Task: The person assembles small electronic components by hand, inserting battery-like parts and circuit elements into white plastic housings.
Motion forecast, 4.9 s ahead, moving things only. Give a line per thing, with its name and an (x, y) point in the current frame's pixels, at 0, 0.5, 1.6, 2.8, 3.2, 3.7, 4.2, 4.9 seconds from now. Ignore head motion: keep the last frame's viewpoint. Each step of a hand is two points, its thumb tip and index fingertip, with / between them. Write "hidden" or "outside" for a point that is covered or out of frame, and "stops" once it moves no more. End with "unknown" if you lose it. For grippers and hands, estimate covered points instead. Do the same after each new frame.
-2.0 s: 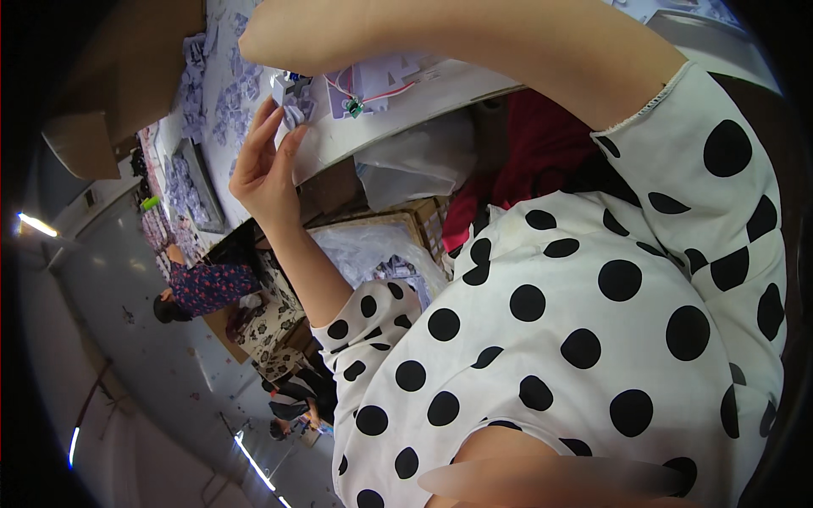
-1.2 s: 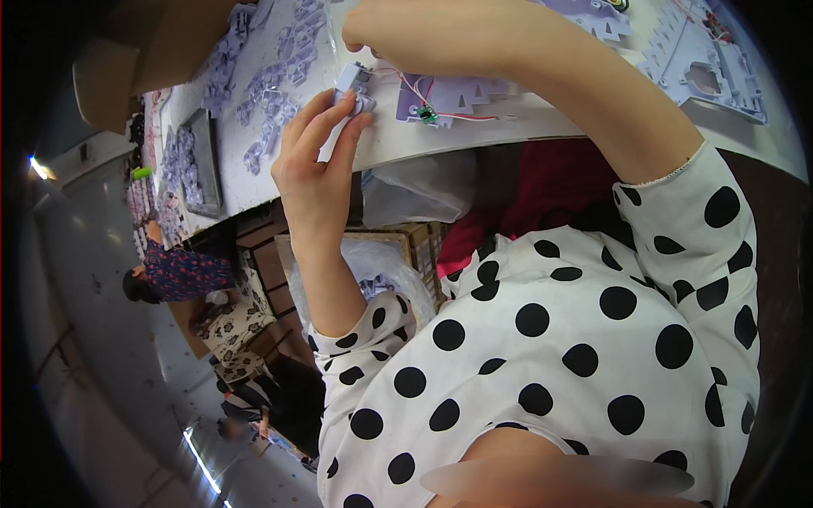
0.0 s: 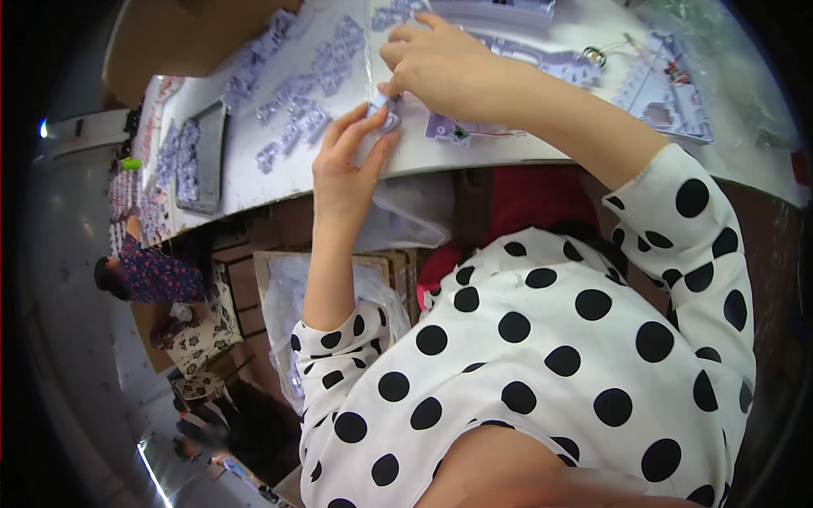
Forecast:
lavender triangular toy housing with wiring: (523, 63) (523, 63) (491, 78) outside hidden outside outside outside
small lavender gearbox: (382, 109) (369, 90) (437, 110) (315, 58) outside outside hidden hidden
left hand: (387, 137)/(380, 112) (375, 108)/(358, 81) (453, 145)/(442, 116) (340, 84)/(297, 49) outside outside outside outside
right hand: (406, 75)/(386, 71) (393, 94)/(383, 77) (538, 109)/(495, 80) (705, 133)/(711, 113) (700, 142)/(710, 120) (706, 141)/(713, 118) (710, 134)/(715, 113) (706, 135)/(712, 111)

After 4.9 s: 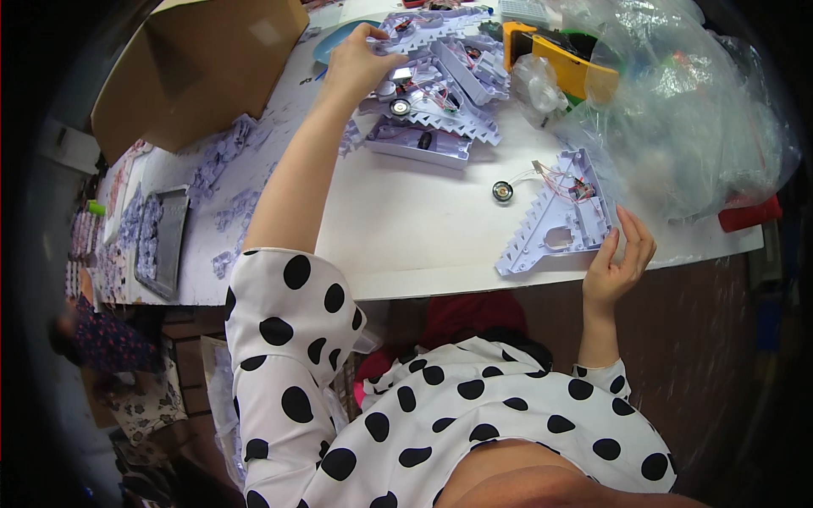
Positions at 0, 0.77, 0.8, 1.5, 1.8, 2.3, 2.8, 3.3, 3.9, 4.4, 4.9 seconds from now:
lavender triangular toy housing with wiring: (567, 213) (569, 207) (568, 208) (489, 233) (448, 207) (439, 209) (416, 243) stops
small round black speaker: (502, 192) (502, 192) (502, 192) (470, 251) hidden hidden hidden hidden hidden hidden hidden
small motor with blue cap: hidden hidden hidden hidden hidden (421, 210) (390, 196) (384, 178) (357, 227) (353, 216) (357, 215)
left hand: (408, 56)/(383, 42) (523, 238)/(513, 197) (523, 231)/(512, 192) (467, 259)/(464, 243) (480, 242)/(476, 229) (417, 210)/(417, 195) (392, 194)/(387, 174) (392, 192)/(380, 162) (348, 223)/(356, 216) (345, 224)/(350, 211) (352, 232)/(349, 206)
right hand: (614, 230)/(619, 208) (600, 229)/(612, 209) (597, 230)/(611, 210) (533, 193)/(512, 171) (451, 161)/(430, 150) (455, 248)/(458, 233) (407, 191)/(406, 177) (421, 168)/(416, 154) (372, 230)/(350, 212) (372, 218)/(376, 202) (372, 220)/(377, 209)

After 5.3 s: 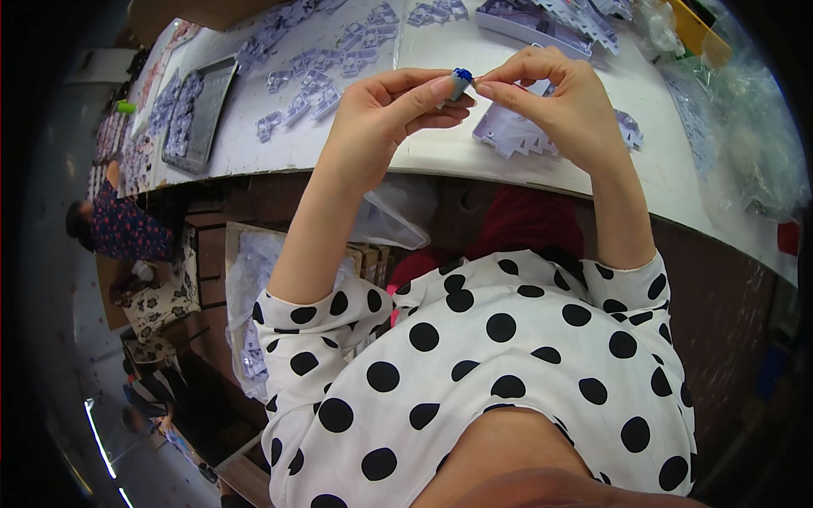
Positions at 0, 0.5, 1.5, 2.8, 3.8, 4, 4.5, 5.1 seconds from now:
small motor with blue cap: (459, 84) (471, 101) (482, 96) (460, 108) (439, 99) (428, 97) (413, 88) (413, 88)
small lavender gearbox base: hidden hidden (428, 14) (437, 109) stops
small lavender gearbox cover: hidden hidden hidden hidden (382, 120) (380, 108) (393, 94) (393, 95)
left hand: (440, 82)/(454, 76) (455, 89)/(468, 100) (432, 24)/(421, 1) (304, 30)/(294, 17) (378, 137)/(381, 109) (381, 134)/(375, 102) (394, 120)/(384, 91) (390, 118)/(383, 91)
right hand: (485, 91)/(483, 82) (504, 99)/(508, 93) (494, 108)/(490, 89) (477, 104)/(469, 100) (463, 95)/(453, 89) (455, 95)/(444, 91) (465, 80)/(463, 75) (462, 79)/(461, 73)

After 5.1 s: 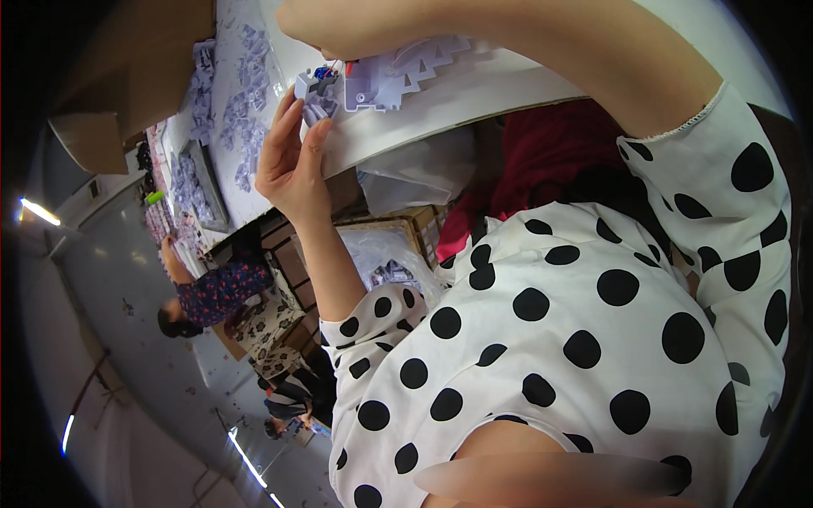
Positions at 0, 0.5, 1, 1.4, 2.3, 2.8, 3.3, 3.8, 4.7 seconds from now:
lavender triangular toy housing with wiring: (400, 69) (400, 69) (400, 69) (400, 69) (400, 69) (400, 69) outside (446, 6) hidden
small lavender gearbox base: (323, 99) (323, 99) (335, 93) (327, 99) (316, 86) (254, 70) outside (364, 34) hidden
small lavender gearbox cover: (306, 98) (310, 92) (330, 83) (338, 86) (323, 72) (275, 45) outside (382, 24) hidden
left hand: (320, 120)/(295, 101) (326, 118)/(304, 100) (346, 108)/(331, 89) (352, 118)/(343, 103) (341, 91)/(312, 76) (293, 68)/(258, 59) (406, 51)/(390, 12) (432, 84)/(394, 41) unknown
right hand: (364, 30)/(363, 22) (364, 33)/(363, 25) (346, 72)/(346, 60) (353, 79)/(363, 70) (351, 53)/(341, 44) outside outside (558, 33)/outside unknown

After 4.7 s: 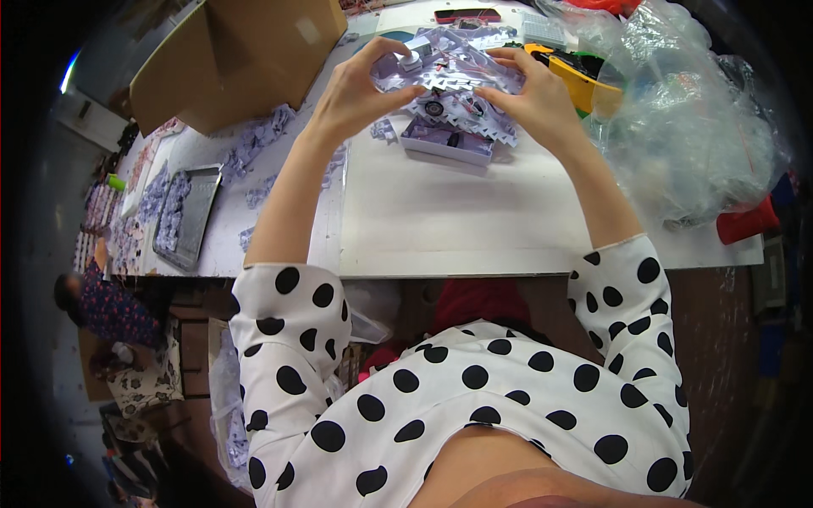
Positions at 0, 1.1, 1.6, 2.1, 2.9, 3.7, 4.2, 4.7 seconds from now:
lavender triangular toy housing with wiring: (445, 66) (470, 93) stops
lavender triangular toy housing with wiring: hidden hidden hidden (327, 385) (313, 394) (315, 396) (317, 414) (197, 348)
left hand: (419, 91)/(404, 55) (310, 139)/(290, 116) (274, 417)/(279, 409) (330, 392)/(343, 390) (310, 404)/(318, 401) (308, 408)/(316, 402) (311, 425)/(332, 429) (193, 379)/(195, 366)
right hand: (477, 94)/(491, 56) (442, 174)/(446, 121) (418, 246)/(363, 212) (479, 209)/(412, 172) (455, 226)/(411, 175) (476, 218)/(408, 179) (445, 231)/(392, 187) (368, 289)/(333, 214)

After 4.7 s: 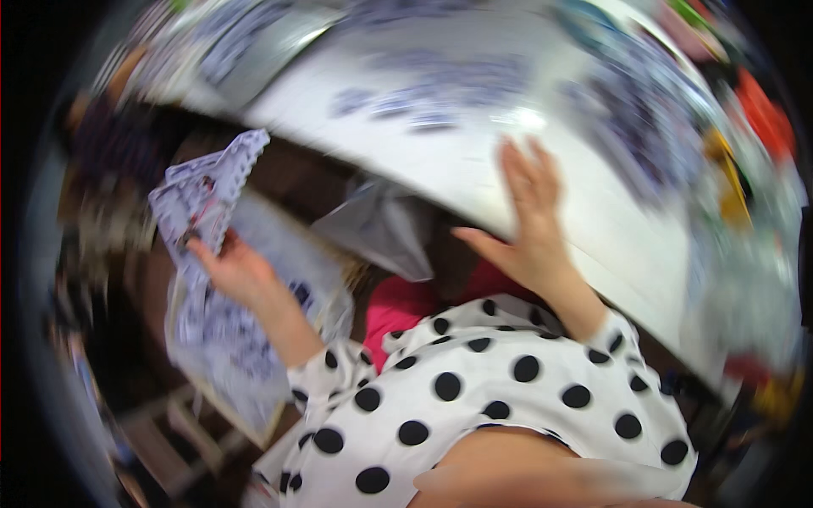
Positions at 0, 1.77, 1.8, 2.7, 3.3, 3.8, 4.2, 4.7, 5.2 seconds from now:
lavender triangular toy housing with wiring: (203, 203) (534, 191) (535, 190) (527, 185) stops
lavender triangular toy housing with wiring: (188, 174) (645, 240) stops
small motor with blue cap: hidden (507, 180) (509, 179) (521, 131) (490, 116) (483, 134) (525, 115) (530, 105) (509, 123)
small lavender gearbox base: hidden hidden hidden hidden (494, 70) (494, 70) (492, 71) (509, 115) (493, 121)
left hand: (187, 242)/(192, 224) (501, 170)/(505, 161) (506, 169)/(511, 159) (514, 133)/(533, 119) (471, 122)/(479, 105) (446, 112)/(449, 100) (483, 84)/(486, 69) (504, 123)/(516, 99) (492, 140)/(506, 99)
right hand: (463, 234)/(494, 148) (547, 232)/(585, 177) (550, 230)/(587, 176) (517, 147)/(524, 120) (495, 127)/(493, 105) (490, 146)/(485, 126) (532, 130)/(534, 109) (537, 121)/(537, 102) (523, 133)/(525, 117)

